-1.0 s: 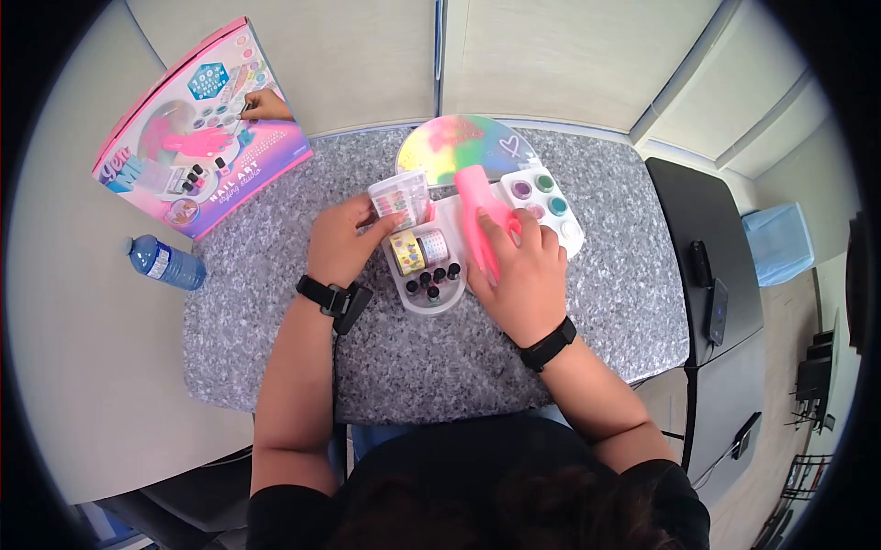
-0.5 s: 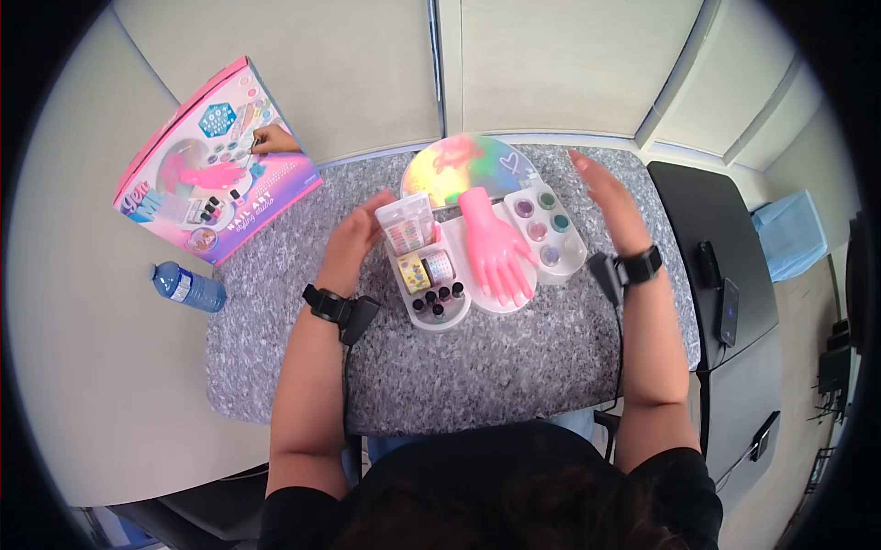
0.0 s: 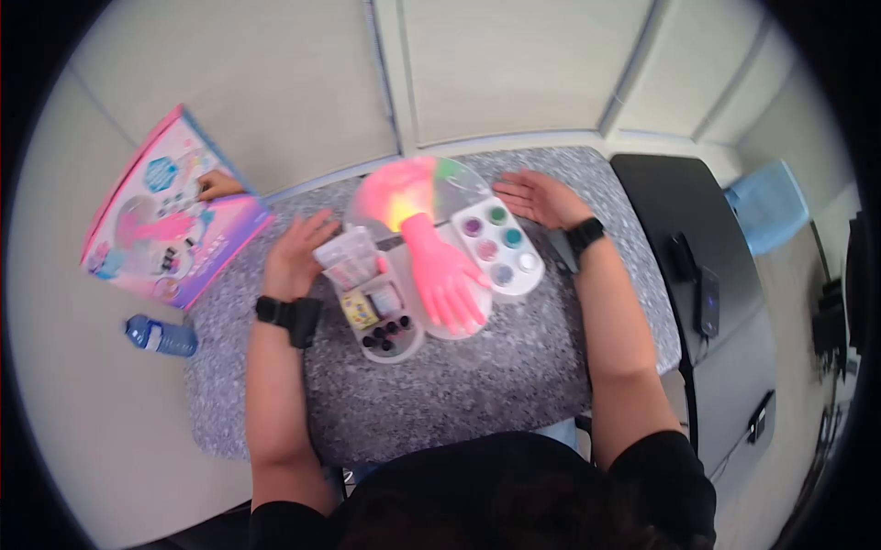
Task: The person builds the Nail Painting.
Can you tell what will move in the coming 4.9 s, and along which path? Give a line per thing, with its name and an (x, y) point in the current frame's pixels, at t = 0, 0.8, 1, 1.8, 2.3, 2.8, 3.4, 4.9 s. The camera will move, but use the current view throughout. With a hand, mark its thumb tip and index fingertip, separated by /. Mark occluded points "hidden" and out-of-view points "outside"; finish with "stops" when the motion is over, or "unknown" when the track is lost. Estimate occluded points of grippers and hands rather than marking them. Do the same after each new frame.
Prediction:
holographic semicircular backdrop panel: (417, 190) (404, 186) (404, 191) (421, 211) (421, 211) (425, 209) (428, 159) (423, 157)
white nail station tray with pink practice hand: (440, 286) (440, 286) (440, 286) (440, 286) (440, 286) (448, 300) (441, 244) (433, 239)
left hand: (291, 213)/(328, 210) (327, 258)/(334, 233) (323, 266)/(330, 243) (329, 269)/(338, 255) (331, 268)/(337, 259) (322, 285)/(329, 269) (318, 246)/(329, 235) (297, 246)/(322, 261)
right hand: (521, 163)/(500, 174) (493, 184)/(483, 180) (498, 184)/(490, 182) (501, 196)/(488, 188) (492, 200)/(490, 197) (525, 226)/(528, 227) (530, 215)/(520, 209) (574, 204)/(570, 210)

